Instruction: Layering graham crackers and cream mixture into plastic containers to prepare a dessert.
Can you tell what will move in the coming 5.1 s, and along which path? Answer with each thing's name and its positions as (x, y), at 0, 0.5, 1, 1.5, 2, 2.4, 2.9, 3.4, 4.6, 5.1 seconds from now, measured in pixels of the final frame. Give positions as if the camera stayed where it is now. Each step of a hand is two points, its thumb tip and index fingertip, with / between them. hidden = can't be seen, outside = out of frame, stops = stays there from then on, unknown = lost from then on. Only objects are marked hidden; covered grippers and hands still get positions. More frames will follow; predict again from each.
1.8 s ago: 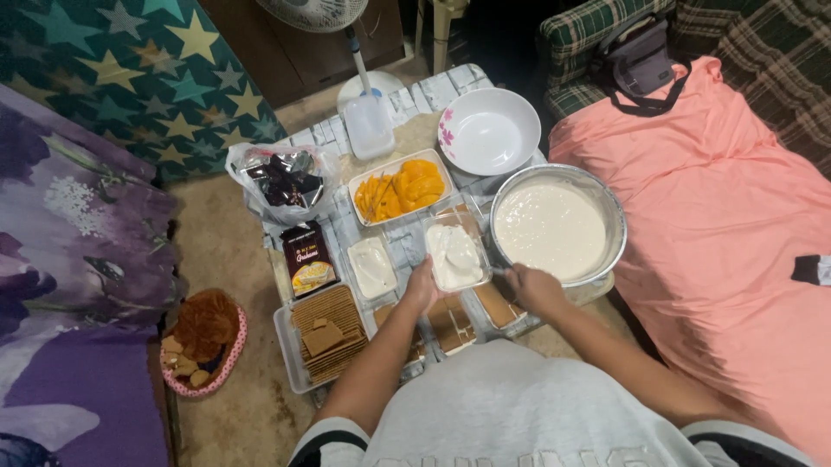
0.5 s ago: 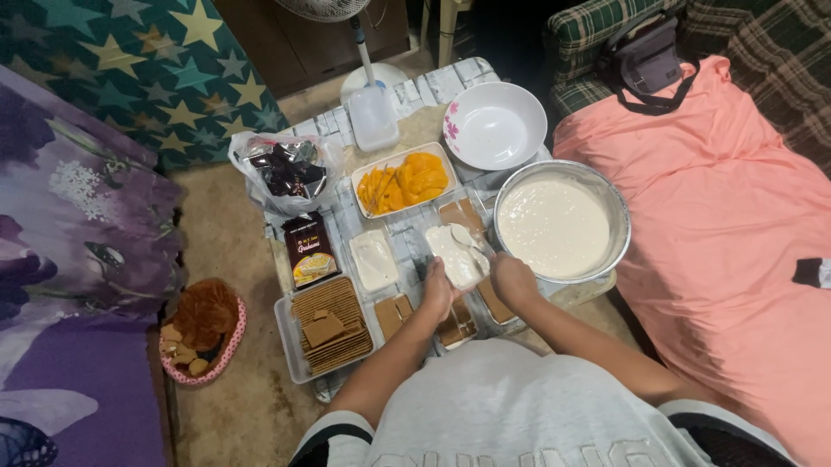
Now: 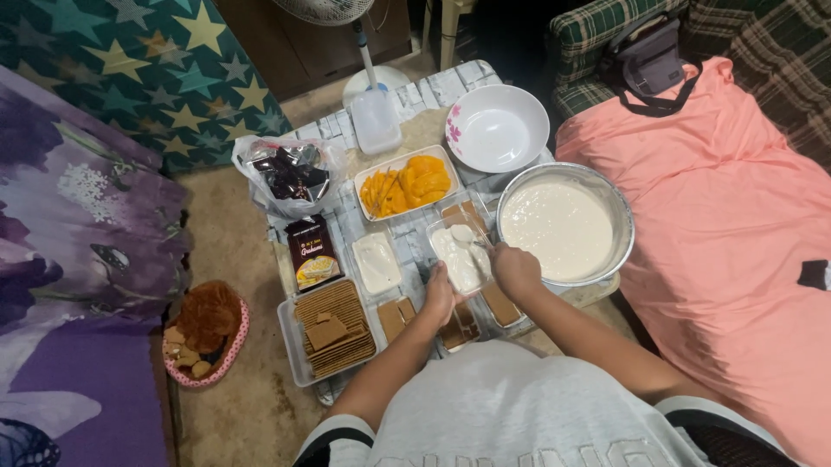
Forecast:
metal spoon: (478, 243) (473, 263) (483, 246) (489, 250) (533, 256) (536, 248) (508, 262) (473, 266) (460, 260) (478, 254)
small clear container of crackers and cream: (461, 257) (460, 256) (465, 258) (471, 259) (482, 260) (482, 260) (477, 262) (461, 259) (458, 262) (459, 267)
left hand: (442, 260)/(449, 261) (436, 259)/(443, 259) (440, 261)/(447, 263) (447, 258)/(453, 260) (460, 258)/(464, 263) (460, 258)/(464, 263) (453, 261)/(460, 265) (438, 261)/(442, 263) (437, 262)/(438, 264) (434, 268)/(440, 267)
right hand: (490, 249)/(498, 260) (497, 272)/(506, 278) (502, 255)/(507, 267) (515, 262)/(519, 272) (547, 268)/(550, 280) (557, 261)/(548, 275) (520, 282)/(527, 285) (493, 275)/(502, 284) (478, 267)/(486, 281) (497, 269)/(506, 279)

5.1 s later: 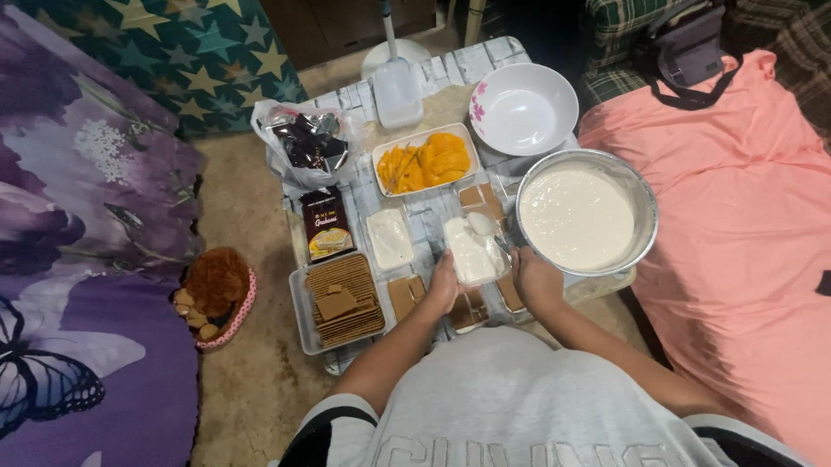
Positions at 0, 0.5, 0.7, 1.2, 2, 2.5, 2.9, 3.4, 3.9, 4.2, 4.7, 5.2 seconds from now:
metal spoon: (495, 237) (493, 245) (488, 242) (555, 229) (591, 247) (602, 244) (606, 246) (603, 245) (605, 191) (526, 193) (595, 172) (609, 262)
small clear container of crackers and cream: (475, 249) (477, 255) (474, 250) (488, 236) (442, 225) (444, 226) (442, 226) (436, 217) stops
left hand: (449, 248)/(454, 248) (450, 252)/(460, 255) (448, 250)/(459, 253) (457, 238)/(464, 243) (420, 242)/(419, 245) (435, 259)/(436, 256) (430, 253)/(428, 254) (464, 229)/(464, 236) (463, 223)/(459, 229) (466, 217)/(459, 224) (459, 219)/(455, 221) (444, 218)/(442, 210)
right hand: (513, 254)/(521, 264) (514, 253)/(518, 266) (515, 254)/(520, 268) (578, 243)/(571, 252) (618, 262)/(615, 274) (622, 263)/(615, 269) (627, 272)/(617, 276) (624, 271)/(624, 268) (626, 187)/(625, 186) (539, 200)/(540, 202) (620, 173)/(617, 174) (618, 263)/(617, 273)

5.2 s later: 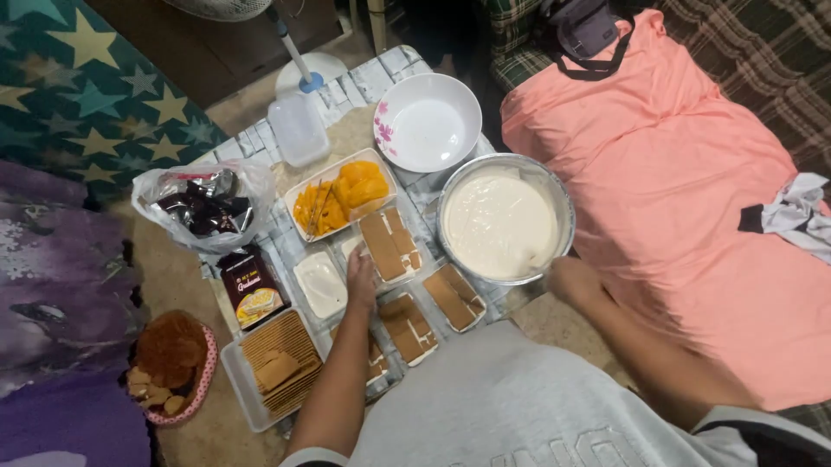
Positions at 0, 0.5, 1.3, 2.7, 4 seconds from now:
metal spoon: (539, 263) (488, 264) (480, 249) (460, 255) (443, 271)
small clear container of crackers and cream: (391, 244) (415, 257) (415, 262) (409, 274) (413, 271)
left hand: (369, 255)/(367, 245) (404, 263)/(401, 261) (409, 265)/(410, 265) (398, 267)/(405, 266) (396, 265)/(401, 264)
right hand: (546, 264)/(549, 271) (508, 277)/(503, 279) (507, 267)/(499, 275) (488, 269)/(482, 276) (473, 282)/(474, 281)

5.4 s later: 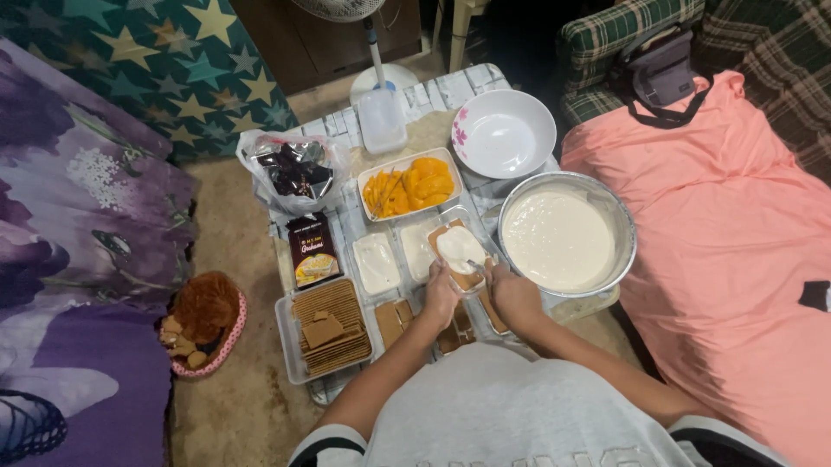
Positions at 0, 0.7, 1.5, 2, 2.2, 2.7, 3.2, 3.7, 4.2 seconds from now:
metal spoon: (473, 262) (472, 254) (485, 256) (492, 270) (520, 261) (530, 274) (547, 258) (502, 262) (483, 274)
small clear container of crackers and cream: (460, 254) (461, 257) (465, 258) (465, 262) (469, 263) (475, 265) (476, 262) (469, 262) (455, 267)
left hand: (446, 252)/(443, 248) (444, 260)/(442, 259) (434, 258)/(437, 257) (443, 260)/(441, 259) (449, 261)/(444, 263) (459, 259)/(452, 264) (457, 257)/(451, 262) (445, 258)/(441, 260) (428, 264)/(429, 264)
right hand: (489, 272)/(501, 280) (486, 263)/(499, 275) (501, 259)/(509, 269) (523, 272)/(522, 284) (550, 272)/(544, 287) (548, 293)/(547, 299) (567, 282)/(559, 290) (537, 293)/(533, 288) (512, 278)/(521, 290)

